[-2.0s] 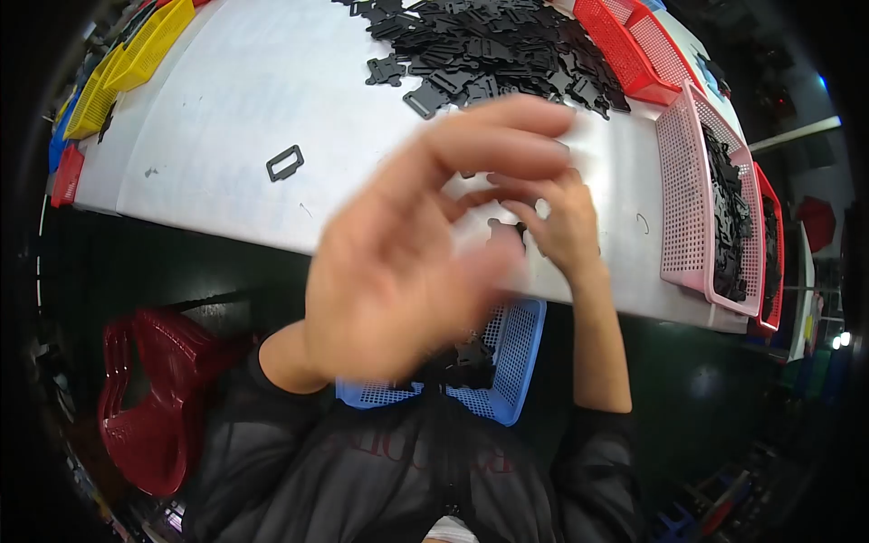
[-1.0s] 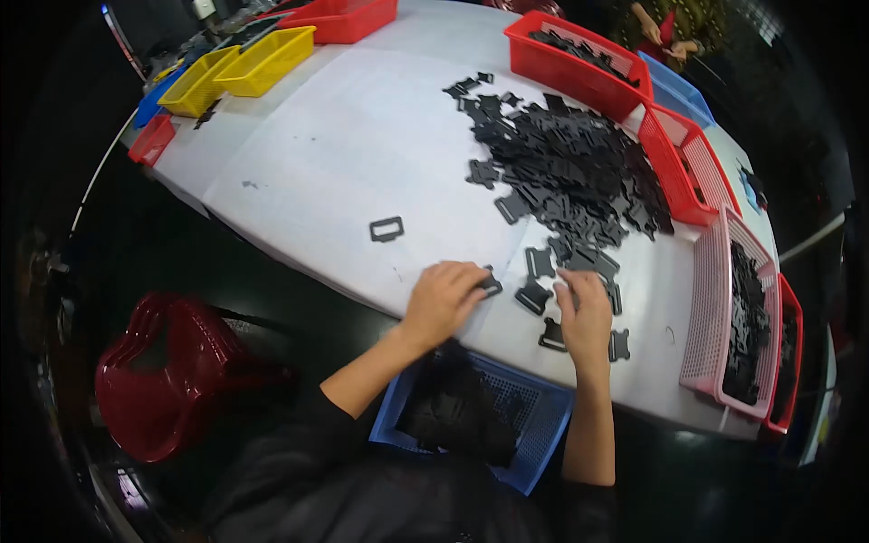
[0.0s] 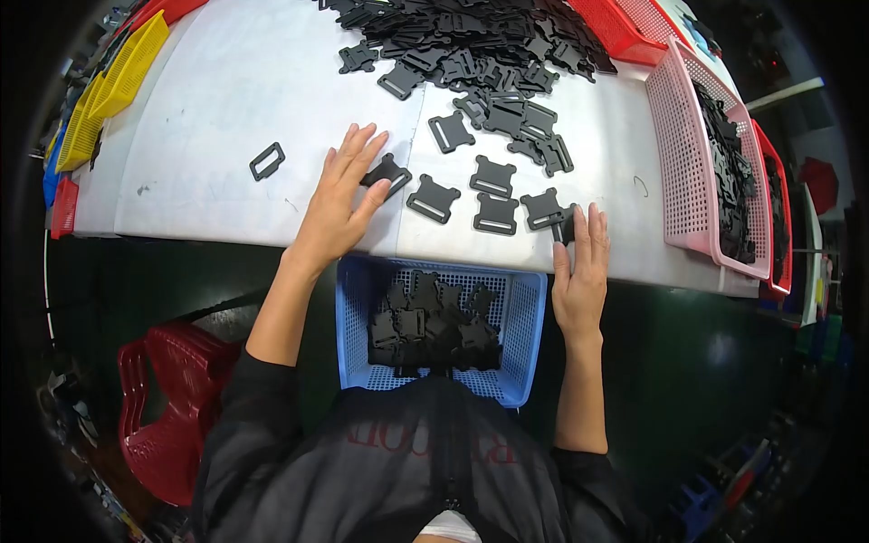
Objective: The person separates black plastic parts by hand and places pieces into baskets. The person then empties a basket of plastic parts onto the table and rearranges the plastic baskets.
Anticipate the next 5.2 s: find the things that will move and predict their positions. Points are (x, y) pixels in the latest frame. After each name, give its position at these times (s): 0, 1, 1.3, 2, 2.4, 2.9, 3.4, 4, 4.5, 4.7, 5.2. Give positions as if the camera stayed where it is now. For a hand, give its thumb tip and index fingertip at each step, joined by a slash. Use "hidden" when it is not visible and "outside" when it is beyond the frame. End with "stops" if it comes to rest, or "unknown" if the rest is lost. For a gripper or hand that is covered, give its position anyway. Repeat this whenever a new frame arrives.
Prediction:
black plastic buckle: hidden (464, 214) (469, 244) stops
black plastic buckle: hidden (453, 167) (436, 184) stops
black plastic buckle: hidden hidden hidden (522, 149) (518, 184) (518, 184) (534, 189) (570, 165) (529, 187) (529, 187) (533, 196)
black plastic buckle: hidden hidden hidden (507, 109) (502, 139) stops
left hand: (385, 186)/(385, 135) (449, 187)/(454, 173) (461, 118)/(473, 94) (498, 127)/(496, 100) (497, 122)/(495, 117) (440, 131)/(450, 104) (439, 140)/(439, 112) (436, 147)/(437, 109) (432, 143)/(440, 110) (417, 122)/(426, 96) (410, 110)/(423, 89)
right hand: (558, 244)/(578, 209) (493, 230)/(494, 204) (493, 162)/(501, 129) (529, 166)/(528, 150) (542, 153)/(543, 136) (563, 163)/(571, 138) (542, 192)/(542, 169) (564, 170)/(588, 148) (571, 157)/(574, 141) (558, 139)/(563, 114) (528, 194)/(546, 174)

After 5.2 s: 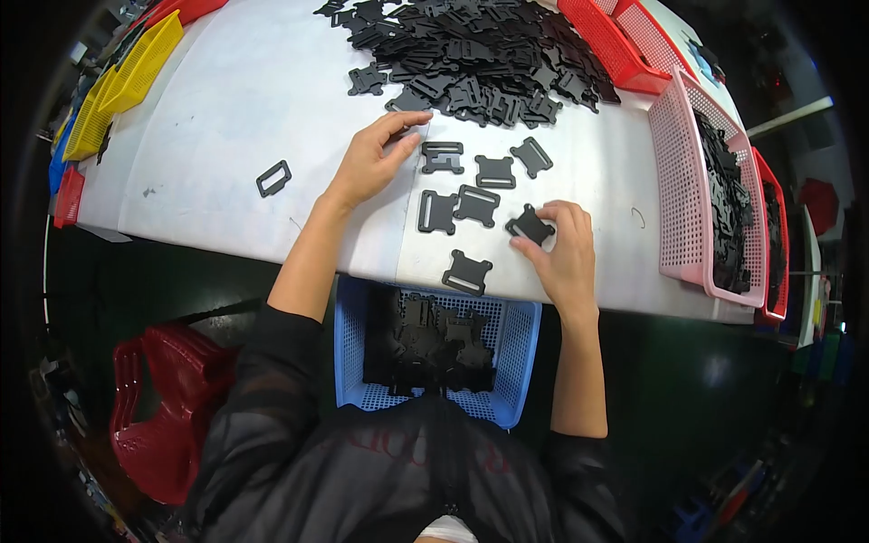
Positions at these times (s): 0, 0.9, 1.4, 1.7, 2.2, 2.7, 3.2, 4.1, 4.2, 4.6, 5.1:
black plastic buckle: (467, 271) (467, 271) (463, 293) hidden hidden hidden hidden hidden hidden hidden hidden
black plastic buckle: (437, 212) (437, 212) (439, 255) hidden hidden hidden hidden hidden hidden hidden hidden
black plastic buckle: (477, 205) (477, 205) (463, 265) hidden hidden hidden hidden hidden hidden hidden hidden
black plastic buckle: (494, 171) (494, 171) (473, 236) hidden hidden hidden hidden hidden hidden hidden hidden
black plastic buckle: (531, 156) (525, 155) (502, 214) hidden hidden hidden hidden hidden hidden hidden hidden
black plastic buckle: hidden hidden hidden hidden hidden (419, 211) (417, 270) (415, 259) stops
black plastic buckle: hidden hidden hidden hidden hidden hidden (451, 230) (393, 196) (393, 196) (394, 199) (356, 185)
black plastic buckle: hidden hidden hidden hidden hidden hidden hidden (458, 200) (458, 200) (451, 234) (453, 235)
black plastic buckle: hidden hidden hidden hidden hidden (477, 126) (477, 126) (450, 125) (434, 131) (433, 132) (427, 133)
left hand: (416, 139)/(430, 117) (405, 113)/(413, 112) (452, 247)/(467, 204) (421, 221)/(437, 192) (460, 164)/(458, 109) (417, 246)/(420, 193) (449, 242)/(453, 204) (370, 148)/(378, 144) (368, 155)/(376, 148) (387, 221)/(387, 185) (347, 213)/(350, 189)
right hand: (526, 225)/(545, 207) (519, 192)/(515, 163) (477, 264)/(477, 220) (527, 238)/(527, 213) (469, 141)/(482, 106) (501, 208)/(514, 170) (470, 199)/(471, 164) (491, 153)/(465, 125) (478, 161)/(449, 129) (471, 212)/(455, 191) (422, 176)/(414, 166)

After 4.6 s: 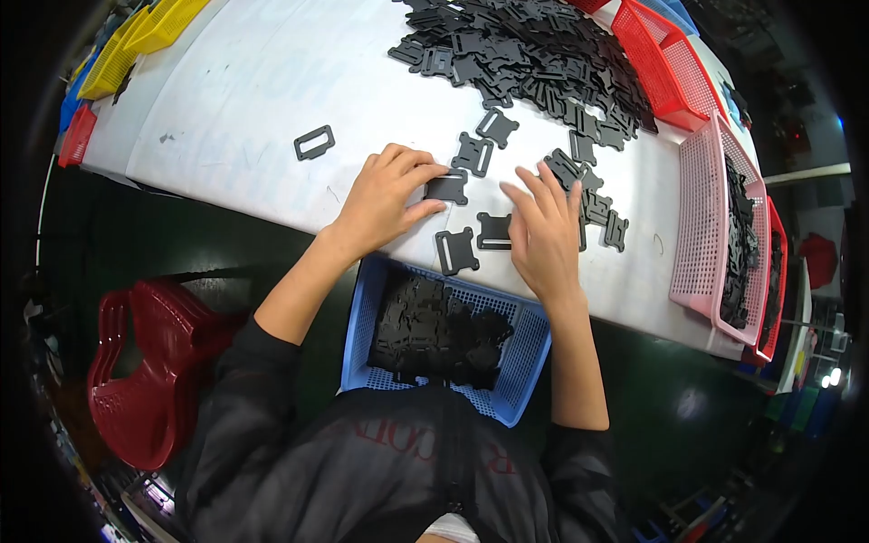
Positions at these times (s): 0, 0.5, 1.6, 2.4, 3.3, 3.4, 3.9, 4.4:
black plastic buckle: (445, 186) (410, 164) (424, 156) (409, 154) stops
black plastic buckle: (497, 128) (492, 127) (494, 259) hidden hidden hidden hidden hidden
black plastic buckle: hidden hidden hidden (577, 209) (553, 238) stops
black plastic buckle: hidden hidden hidden hidden (547, 185) (527, 181) (516, 182) (496, 190)
black plastic buckle: hidden hidden hidden hidden (570, 155) (562, 168) (547, 181) (547, 181)
left hand: (434, 207)/(441, 171) (397, 191)/(406, 168) (429, 170)/(439, 143) (487, 226)/(502, 208) (522, 196)/(522, 179) (509, 178)/(504, 174) (496, 173)/(507, 155) (509, 153)/(518, 147)
right hand: (520, 213)/(509, 190) (476, 169)/(470, 157) (438, 343)/(444, 289) (577, 228)/(581, 215) (575, 168)/(575, 162) (584, 166)/(577, 162) (599, 213)/(592, 186) (586, 233)/(589, 205)

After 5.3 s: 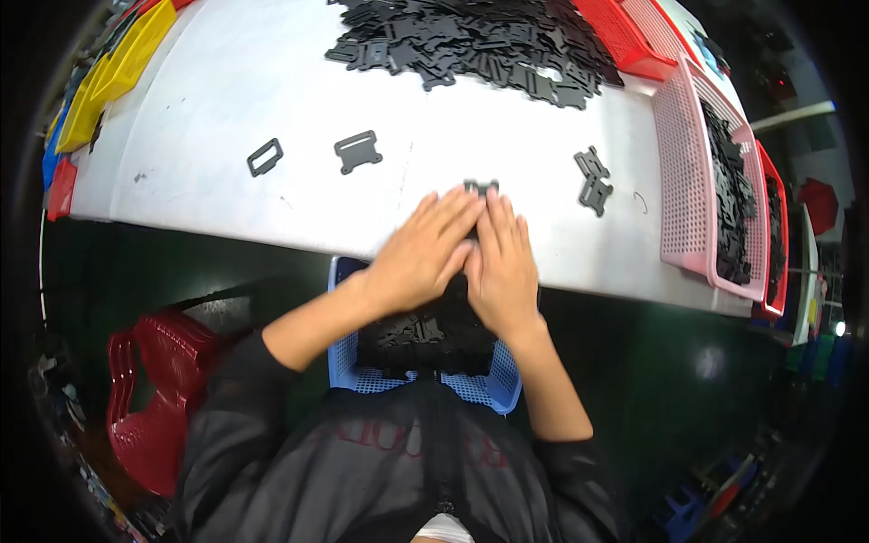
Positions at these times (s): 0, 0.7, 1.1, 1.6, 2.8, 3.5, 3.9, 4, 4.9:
black plastic buckle: (358, 151) (481, 102) hidden hidden hidden hidden hidden hidden hidden
black plastic buckle: (592, 166) (592, 166) (592, 166) (592, 166) (445, 204) stops
black plastic buckle: hidden hidden hidden hidden (531, 179) (549, 204) stops
black plastic buckle: hidden hidden hidden hidden hidden hidden (485, 120) (486, 129) (465, 135)
black plastic buckle: hidden hidden hidden hidden hidden (531, 107) (531, 107) (531, 108) (514, 122)
left hand: (462, 246)/(479, 203) (349, 201)/(363, 175) (378, 191)/(392, 171) (471, 152)/(487, 132) (422, 181)/(428, 170) (512, 139)/(528, 118) (491, 134)/(486, 129) (490, 125)/(485, 116) (486, 117)/(498, 93)
right hand: (474, 250)/(484, 204) (491, 94)/(499, 86) (622, 94)/(626, 88) (548, 128)/(562, 102) (536, 194)/(535, 179) (543, 174)/(549, 156) (566, 140)/(566, 124) (552, 128)/(551, 107) (542, 90)/(543, 59)

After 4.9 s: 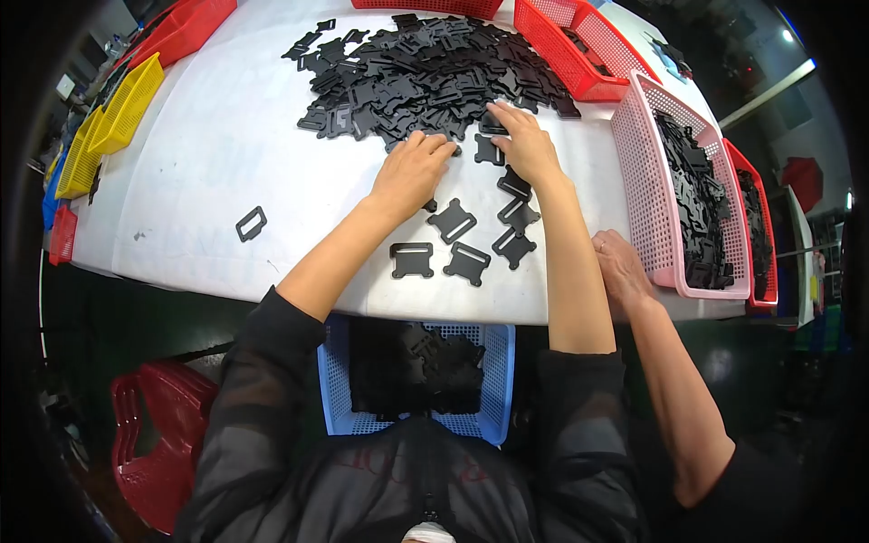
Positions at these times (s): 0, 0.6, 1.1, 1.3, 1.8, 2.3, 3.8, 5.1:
black plastic buckle: (425, 192) (414, 196) (407, 210) (401, 216) (398, 216) hidden hidden hidden
left hand: (444, 172)/(453, 147) (423, 144)/(420, 137) (395, 228)/(402, 206) (374, 251)/(381, 223) (427, 261)/(441, 225) (399, 219)/(411, 192) (409, 284)/(411, 231) (413, 293)/(421, 248)
right hand: (497, 136)/(494, 106) (522, 174)/(525, 155) (515, 218)/(517, 197) (533, 242)/(538, 223) (464, 250)/(476, 212) (536, 196)/(550, 167) (468, 236)/(464, 203) (479, 279)/(491, 240)

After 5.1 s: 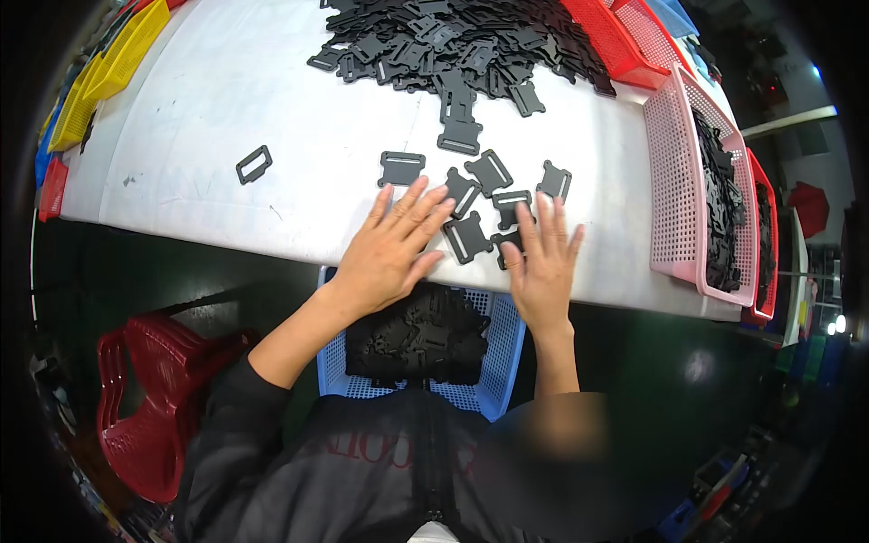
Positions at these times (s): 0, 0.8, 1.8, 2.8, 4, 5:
left hand: (435, 253)/(450, 204) (459, 137)/(468, 109) (415, 103)/(427, 93) (458, 107)/(451, 62) (452, 154)/(466, 127) (410, 136)/(414, 128)
right hand: (505, 245)/(523, 206) (528, 132)/(536, 111) (510, 163)/(513, 131) (485, 64)/(501, 48) (513, 159)/(512, 144) (540, 182)/(543, 165)

